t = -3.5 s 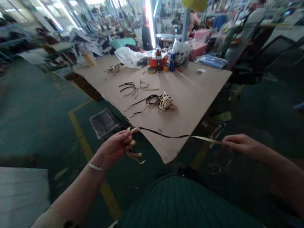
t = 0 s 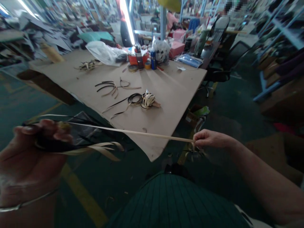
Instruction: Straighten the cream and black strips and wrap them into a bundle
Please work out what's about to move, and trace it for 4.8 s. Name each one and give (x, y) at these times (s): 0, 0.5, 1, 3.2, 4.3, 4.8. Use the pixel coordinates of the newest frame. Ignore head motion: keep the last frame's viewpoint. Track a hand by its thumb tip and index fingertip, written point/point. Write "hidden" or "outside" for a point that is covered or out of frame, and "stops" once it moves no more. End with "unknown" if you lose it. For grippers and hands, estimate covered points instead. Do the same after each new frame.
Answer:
bunch of cream and black strips: (76, 141) (40, 139) (66, 144) (138, 146) (108, 149) (77, 156)
right hand: (194, 146)/(196, 148) (204, 149)/(203, 151) (198, 143)/(206, 150) (193, 132)/(188, 131) (224, 120)/(224, 132) (258, 117)/(255, 129)

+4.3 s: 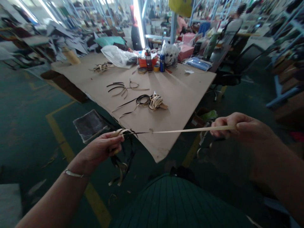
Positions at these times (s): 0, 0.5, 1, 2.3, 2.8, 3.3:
bunch of cream and black strips: (123, 146) (93, 150) (123, 147) (69, 141) (96, 140) (165, 148)
right hand: (237, 125)/(237, 137) (274, 125)/(269, 137) unknown

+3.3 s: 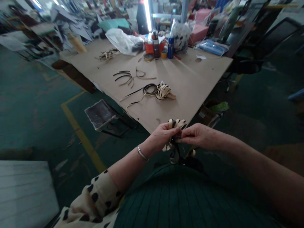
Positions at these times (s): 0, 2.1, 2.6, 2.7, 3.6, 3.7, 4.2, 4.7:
bunch of cream and black strips: (175, 136) (137, 126) (144, 139) (151, 135) (167, 140) (163, 138) (163, 136) (179, 134)
right hand: (181, 142)/(186, 146) (272, 146)/(270, 149) unknown

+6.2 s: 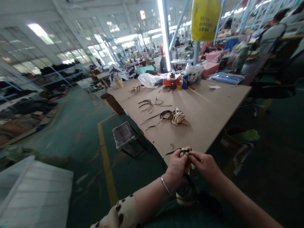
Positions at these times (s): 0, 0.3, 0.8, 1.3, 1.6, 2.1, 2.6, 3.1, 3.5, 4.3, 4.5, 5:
bunch of cream and black strips: (186, 168) (186, 168) (183, 172) (179, 176) (179, 183) (180, 180) (175, 174) (173, 181) (182, 171) (180, 170) (181, 173) (182, 175)
left hand: (191, 152)/(188, 152) (192, 156)/(190, 157) (189, 163)/(186, 162) (180, 168)/(181, 163) (184, 174)/(185, 168) (185, 161)/(183, 164) (175, 154)/(174, 159) (183, 174)/(182, 174) (180, 167)/(181, 166) (180, 158)/(178, 162) (180, 161)/(178, 163) (186, 163)/(186, 160)
right hand: (190, 156)/(185, 155) (187, 161)/(186, 163) (185, 166)/(187, 166) (178, 169)/(180, 173) (181, 168)/(179, 171) (180, 176)/(180, 179) unknown

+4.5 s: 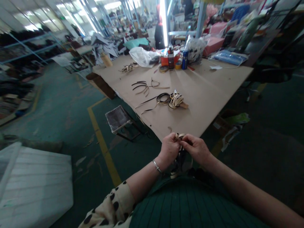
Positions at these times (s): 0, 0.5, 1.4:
left hand: (180, 142)/(178, 144) (188, 144)/(187, 142) (185, 145)/(182, 144)
right hand: (181, 143)/(182, 145) (188, 143)/(187, 143) (184, 151)/(184, 155)

